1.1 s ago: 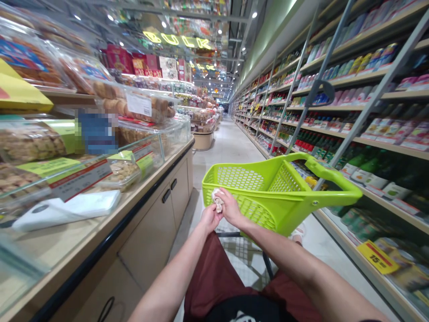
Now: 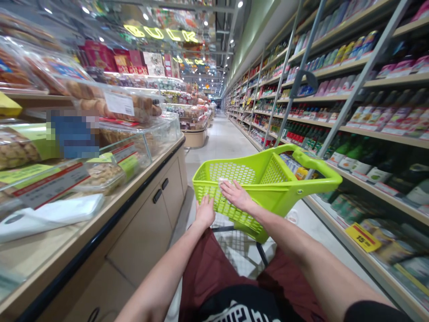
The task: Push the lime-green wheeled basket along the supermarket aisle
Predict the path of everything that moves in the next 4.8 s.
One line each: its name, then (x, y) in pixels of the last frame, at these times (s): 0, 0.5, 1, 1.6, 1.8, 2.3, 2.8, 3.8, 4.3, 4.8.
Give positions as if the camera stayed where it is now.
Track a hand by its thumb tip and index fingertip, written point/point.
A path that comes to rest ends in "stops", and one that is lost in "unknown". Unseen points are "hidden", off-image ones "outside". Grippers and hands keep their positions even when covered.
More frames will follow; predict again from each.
lime-green shopping cart: (249, 191) (247, 191) (248, 190) (248, 189) (248, 189) (249, 192) (251, 189) (260, 179) stops
crumpled white wipe: (223, 182) (230, 185) (235, 186) (247, 191) (251, 209) (304, 184) (285, 181) (243, 186) (255, 190) (268, 199)
left hand: (211, 211)/(214, 199) (216, 214)/(219, 202) (223, 214)/(226, 199) unknown
right hand: (226, 196)/(219, 193) (235, 199)/(228, 195) (241, 203)/(233, 198) (254, 208)/(246, 203) (256, 220)/(248, 217) (306, 186)/(299, 177) (292, 188)/(282, 181) (246, 197)/(238, 190) (259, 196)/(251, 188) (271, 206)/(262, 196)

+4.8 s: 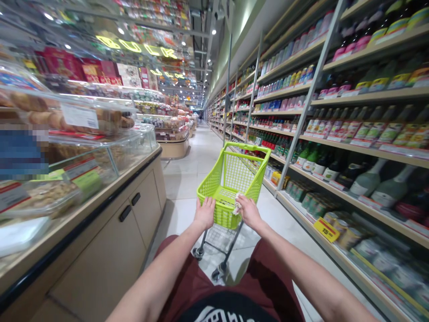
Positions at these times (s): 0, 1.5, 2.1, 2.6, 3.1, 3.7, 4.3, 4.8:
crumpled white wipe: (238, 203) (232, 203) (220, 201) (217, 205) (233, 207) (244, 216) (237, 228) (227, 221)
left hand: (210, 214)/(214, 200) (213, 218)/(217, 201) (207, 217)/(212, 200) (207, 230)/(209, 212) (220, 235)/(225, 216) (233, 236)/(239, 218) (240, 230)/(243, 231) (212, 231)/(214, 223)
right hand: (241, 210)/(232, 201) (237, 210)/(230, 203) (224, 209)/(217, 203) (220, 220)/(214, 216) (235, 222)/(229, 217) (248, 226)/(241, 220) (235, 234)/(237, 217) (226, 231)/(221, 228)

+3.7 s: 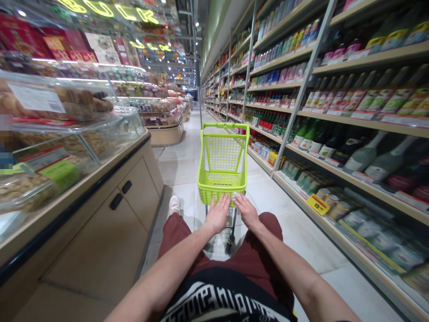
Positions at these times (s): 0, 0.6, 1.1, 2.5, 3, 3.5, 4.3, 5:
crumpled white wipe: (235, 198) (227, 210) (219, 204) (225, 188) (225, 193) (250, 185) (241, 190) (250, 188)
left hand: (224, 218)/(230, 200) (230, 211)/(233, 213) (204, 213)/(206, 206) (200, 198)/(205, 185) (204, 197)/(210, 188) (220, 207)/(227, 192) (224, 196)/(230, 185) (220, 194)/(228, 180)
right hand: (240, 207)/(233, 201) (225, 216)/(227, 199) (218, 212)/(213, 210) (230, 190)/(225, 184) (230, 200)/(223, 188) (254, 190)/(249, 183) (246, 192)/(240, 186) (256, 192)/(250, 185)

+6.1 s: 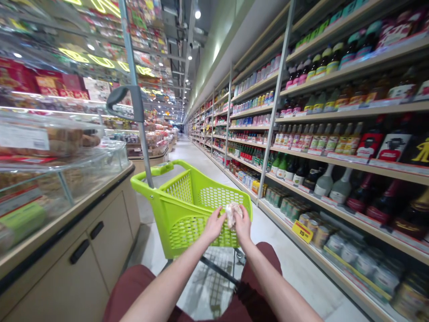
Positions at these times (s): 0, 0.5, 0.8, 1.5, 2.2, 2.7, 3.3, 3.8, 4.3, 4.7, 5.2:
crumpled white wipe: (231, 214) (181, 189) (183, 201) (194, 204) (208, 208) (207, 211) (230, 209) (220, 209) (223, 206) (246, 210) (226, 208)
left hand: (224, 215)/(224, 207) (178, 197)/(183, 186) (180, 204)/(184, 195) (190, 206)/(196, 200) (206, 210)/(211, 205) (203, 223)/(204, 203) (191, 220)/(195, 203) stops
right hand: (236, 213)/(238, 204) (230, 224)/(230, 211) unknown

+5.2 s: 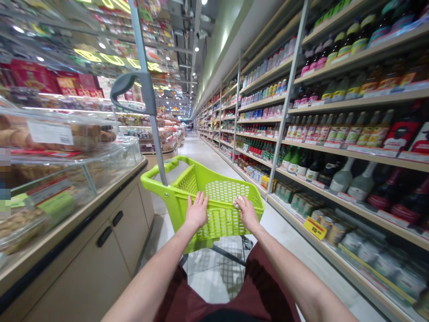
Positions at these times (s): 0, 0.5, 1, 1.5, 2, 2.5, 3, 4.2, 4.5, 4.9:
crumpled white wipe: (237, 202) (230, 203) (244, 202) (240, 204) (214, 198) (196, 202) (201, 205) (190, 189) (211, 196) (194, 195)
left hand: (203, 213)/(207, 196) (197, 213)/(200, 195) (198, 212)/(201, 195) (188, 210)/(191, 193) (214, 212)/(215, 192) (196, 197)/(200, 194) (206, 195)/(201, 198) (184, 193)/(190, 188) (206, 204)/(210, 192) (186, 210)/(191, 193)
right hand: (245, 212)/(236, 201) (238, 211)/(230, 201) (249, 214)/(241, 202) (246, 211)/(239, 201) (214, 203)/(217, 187) (229, 213)/(225, 203) (228, 213)/(225, 203) (232, 213)/(229, 201) (214, 208)/(211, 194) (192, 202)/(193, 190)

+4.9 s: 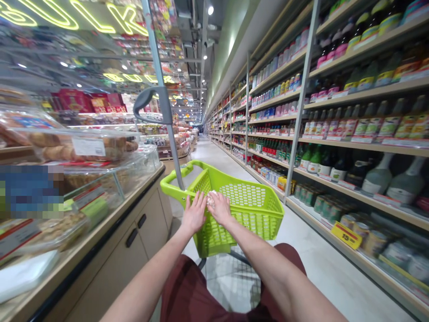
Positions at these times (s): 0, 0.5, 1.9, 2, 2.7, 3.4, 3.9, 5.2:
crumpled white wipe: (210, 199) (240, 206) (243, 205) (243, 205) (237, 205) (211, 199) (175, 186) (165, 172)
left hand: (203, 214)/(207, 197) (201, 213)/(205, 197) (206, 214)/(209, 198) (206, 214)/(209, 198) (201, 213)/(204, 196) (200, 201)/(199, 191) (180, 190)/(180, 184) (167, 204)/(167, 187)
right hand: (209, 206)/(209, 194) (248, 212)/(240, 203) (250, 211)/(242, 203) (248, 211)/(241, 204) (245, 214)/(235, 205) (215, 201)/(213, 191) (178, 204)/(172, 187) (168, 180)/(163, 177)

